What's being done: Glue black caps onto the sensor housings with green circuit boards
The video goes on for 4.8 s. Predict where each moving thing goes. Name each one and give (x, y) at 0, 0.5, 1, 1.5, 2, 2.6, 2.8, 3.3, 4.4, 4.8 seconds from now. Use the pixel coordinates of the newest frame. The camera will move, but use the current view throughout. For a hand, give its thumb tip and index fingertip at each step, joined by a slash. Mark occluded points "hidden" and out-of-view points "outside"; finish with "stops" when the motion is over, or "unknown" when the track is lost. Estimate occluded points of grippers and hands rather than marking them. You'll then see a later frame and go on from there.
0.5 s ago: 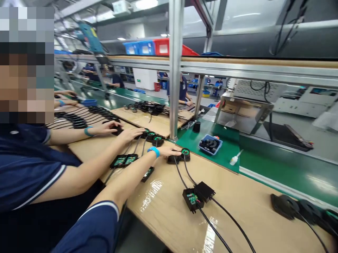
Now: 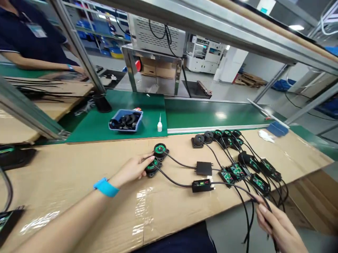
black sensor housing with cable and driver box: (152, 167) (158, 164) (158, 164) (158, 164) (158, 164) (158, 164) (158, 164) (157, 169) (164, 187) (164, 187)
white glue bottle: (160, 126) (160, 126) (160, 126) (165, 123) (210, 178) (204, 148) (202, 147) (189, 147) (191, 159) (189, 161)
left hand: (154, 156)/(154, 155) (123, 123)/(119, 123) (131, 119)/(125, 114) (133, 118)/(128, 116) (131, 115)/(128, 116) (132, 199)/(137, 197) (134, 188)/(135, 179) (162, 173)/(158, 163) (165, 194)/(162, 189) (165, 192)/(162, 191)
right hand: (257, 204)/(247, 195) (218, 172)/(215, 165) (162, 128)/(165, 124) (161, 128)/(164, 127) (205, 180)/(203, 175) (200, 151)/(199, 150) (198, 148)/(196, 148) (190, 141)/(191, 146) (185, 157)/(186, 165) (178, 162)/(184, 167)

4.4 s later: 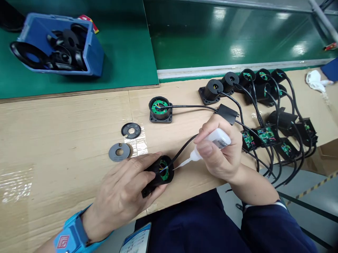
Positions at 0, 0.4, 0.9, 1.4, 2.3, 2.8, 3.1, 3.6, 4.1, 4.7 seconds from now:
black sensor housing with cable and driver box: (160, 172) (160, 173) (160, 173) (159, 174) (157, 174) (158, 175) (159, 174) (174, 171) stops
white glue bottle: (212, 143) (207, 147) (203, 149) (204, 149) (205, 156) (204, 157) (219, 142) (202, 141) (197, 145) (207, 132)
left hand: (163, 176)/(156, 178) (164, 175)/(156, 180) (164, 176)/(154, 180) (167, 179)/(153, 174) (168, 177)/(155, 167) (167, 180)/(153, 164) (166, 180)/(152, 163) (174, 181)/(160, 167) (173, 182)/(160, 167) (174, 183)/(162, 170)
right hand: (197, 142)/(198, 149) (181, 150)/(193, 155) (175, 159)/(194, 157) (172, 160)/(194, 157) (172, 168)/(190, 164) (174, 175)/(190, 164) (212, 141)/(207, 146) (173, 149)/(191, 149) (165, 158)/(188, 152) (189, 127)/(199, 139)

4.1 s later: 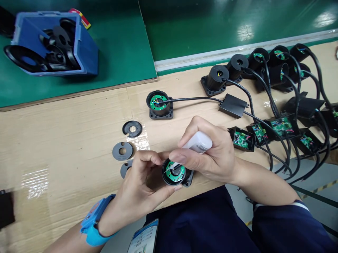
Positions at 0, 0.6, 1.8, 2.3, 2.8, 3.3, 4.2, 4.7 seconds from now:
black sensor housing with cable and driver box: (160, 105) (160, 105) (149, 157) (150, 159) (149, 157) (153, 147) (160, 148) (160, 149)
white glue bottle: (196, 145) (207, 129) (219, 126) (213, 130) (212, 143) (223, 118) (198, 127) (199, 129)
left hand: (177, 181)/(161, 166) (177, 183)/(162, 170) (159, 159)/(144, 157) (161, 160)/(139, 157) (164, 163)/(135, 146) (162, 157)/(135, 137) (168, 157)/(148, 139) (169, 158)/(148, 141)
right hand: (160, 161)/(188, 152) (185, 123)/(200, 136) (202, 119)/(203, 130) (185, 132)/(200, 135) (172, 156)/(196, 147) (220, 106)/(208, 121) (163, 137)/(188, 132) (163, 138)/(188, 133)

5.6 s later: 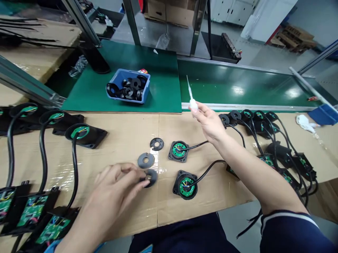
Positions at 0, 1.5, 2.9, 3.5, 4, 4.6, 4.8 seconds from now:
white glue bottle: (193, 105) (170, 98) stops
black ring cap: (149, 178) (167, 199) (187, 185) (184, 186) stops
left hand: (146, 179)/(143, 175) (175, 209)/(171, 198) (185, 196)/(196, 184) (184, 180)/(186, 166) (188, 176)/(190, 166) (181, 187)/(186, 171) (182, 186)/(192, 180)
right hand: (188, 108)/(190, 104) (199, 179)/(209, 178) (191, 188)/(194, 172) (192, 186)/(198, 180) (192, 187)/(197, 177) (191, 187)/(198, 179) (192, 186)/(199, 180)

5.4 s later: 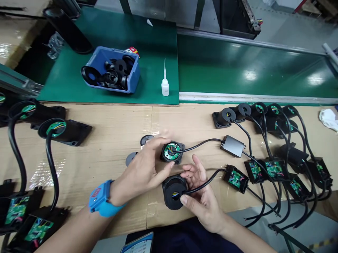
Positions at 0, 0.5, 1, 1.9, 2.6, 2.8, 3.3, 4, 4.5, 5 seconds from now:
black ring cap: (132, 159) (132, 159) (135, 161) (169, 151) (171, 153) (168, 154) stops
left hand: (171, 163)/(170, 142) (171, 160)/(168, 144) (144, 168)/(130, 152) (176, 162)/(175, 144) (161, 164)/(173, 158) (172, 161)/(177, 148) (176, 144)/(181, 136) (162, 152)/(174, 147) (165, 157)/(172, 147) (161, 171)/(175, 166)
right hand: (182, 197)/(194, 158) (183, 197)/(193, 159) (183, 196)/(190, 163) (181, 197)/(187, 164) (161, 196)/(172, 162) (172, 181)/(171, 164) (181, 173)/(173, 161) (182, 169)/(176, 165) (182, 169)/(176, 167) (184, 171)/(175, 165)

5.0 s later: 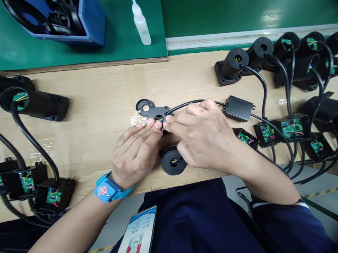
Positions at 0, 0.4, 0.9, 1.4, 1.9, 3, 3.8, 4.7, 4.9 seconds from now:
black sensor housing with cable and driver box: (173, 160) (173, 160) (173, 160) (170, 160) (172, 144) (175, 130) stops
black sensor housing with cable and driver box: (160, 119) (159, 119) (162, 116) (163, 119) (159, 117) (173, 104) stops
black ring cap: (174, 162) (174, 162) (174, 162) (169, 162) (173, 146) (175, 129) stops
black ring cap: (159, 119) (157, 118) (160, 115) (162, 117) (156, 116) (173, 100) stops
black sensor housing with cable and driver box: (35, 104) (35, 104) (35, 104) (35, 104) (35, 104) (35, 104) (41, 98) (103, 141) (103, 141)
black sensor housing with cable and driver box: (13, 84) (13, 84) (13, 84) (13, 84) (13, 84) (13, 84) (15, 91) (99, 174) (111, 167)
left hand: (155, 139)/(166, 130) (159, 134)/(160, 121) (160, 127)/(164, 115) (160, 135)/(168, 123) (150, 125)/(168, 119) unknown
right hand: (179, 135)/(170, 131) (179, 139)/(164, 124) (174, 147)/(169, 133) (174, 155)/(166, 153) (178, 146)/(166, 131) outside/(113, 208) unknown

